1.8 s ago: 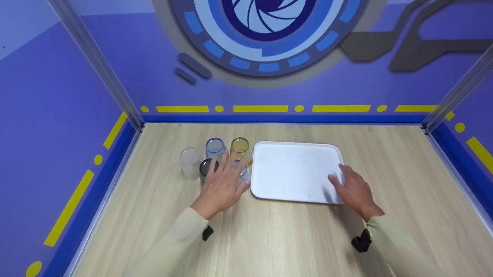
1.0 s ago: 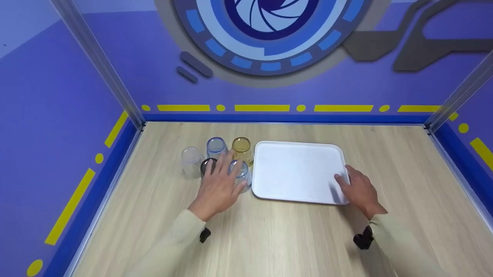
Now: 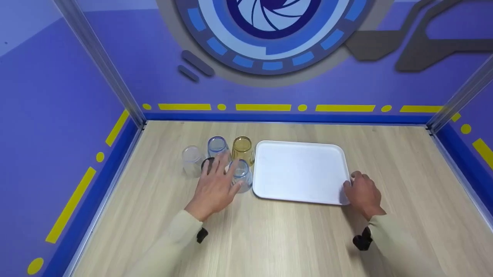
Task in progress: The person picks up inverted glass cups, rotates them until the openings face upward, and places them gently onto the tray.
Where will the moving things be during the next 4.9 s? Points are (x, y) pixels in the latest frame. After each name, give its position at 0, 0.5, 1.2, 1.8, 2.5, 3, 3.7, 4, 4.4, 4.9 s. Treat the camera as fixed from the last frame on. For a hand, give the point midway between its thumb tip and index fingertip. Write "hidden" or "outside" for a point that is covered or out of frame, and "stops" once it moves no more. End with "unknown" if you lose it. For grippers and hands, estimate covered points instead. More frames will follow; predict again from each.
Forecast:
left hand: (243, 172) (240, 172) (238, 171) (235, 170) (231, 168) (228, 167) (224, 165) (223, 165) (222, 164) (219, 163)
right hand: (352, 181) (352, 183) (353, 186) (353, 186) (354, 187) (354, 189) stops

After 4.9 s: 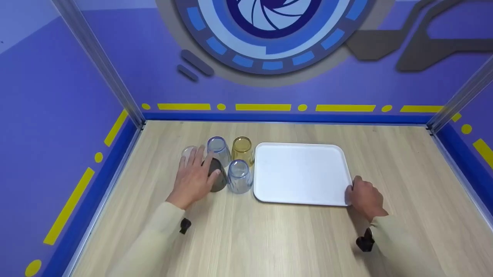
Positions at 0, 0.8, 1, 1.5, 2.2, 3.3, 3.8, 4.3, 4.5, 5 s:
left hand: (219, 164) (213, 161) (211, 160) (207, 159) (204, 158) stops

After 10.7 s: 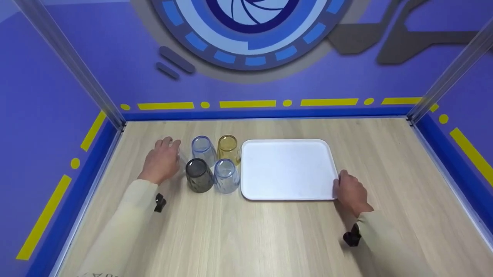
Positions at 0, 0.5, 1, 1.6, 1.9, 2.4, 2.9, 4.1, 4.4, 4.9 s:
clear colorless glass cup: (176, 155) (175, 155) (174, 154) (174, 155) (175, 154) (177, 153) (178, 151) (185, 152) (186, 152) (190, 150)
left hand: (182, 151) (179, 151) (179, 150) (178, 148) (179, 147) (180, 147) (182, 146) (188, 145) (189, 146) (194, 146)
right hand: (340, 183) (341, 181) (344, 176) (341, 173) (339, 173) (336, 173) (334, 173) (331, 170) stops

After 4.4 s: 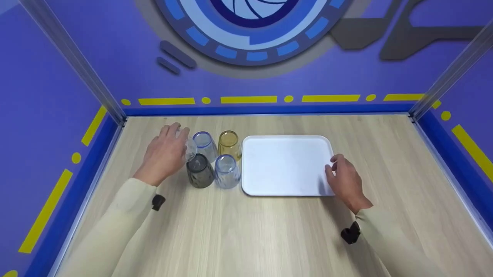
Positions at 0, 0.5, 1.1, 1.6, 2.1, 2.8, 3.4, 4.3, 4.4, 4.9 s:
clear colorless glass cup: (187, 147) (191, 146) (196, 144) (199, 144) (202, 144) (204, 143) (207, 142) (211, 140) stops
left hand: (190, 141) (195, 141) (198, 142) (202, 142) (204, 142) (207, 141) (209, 140) stops

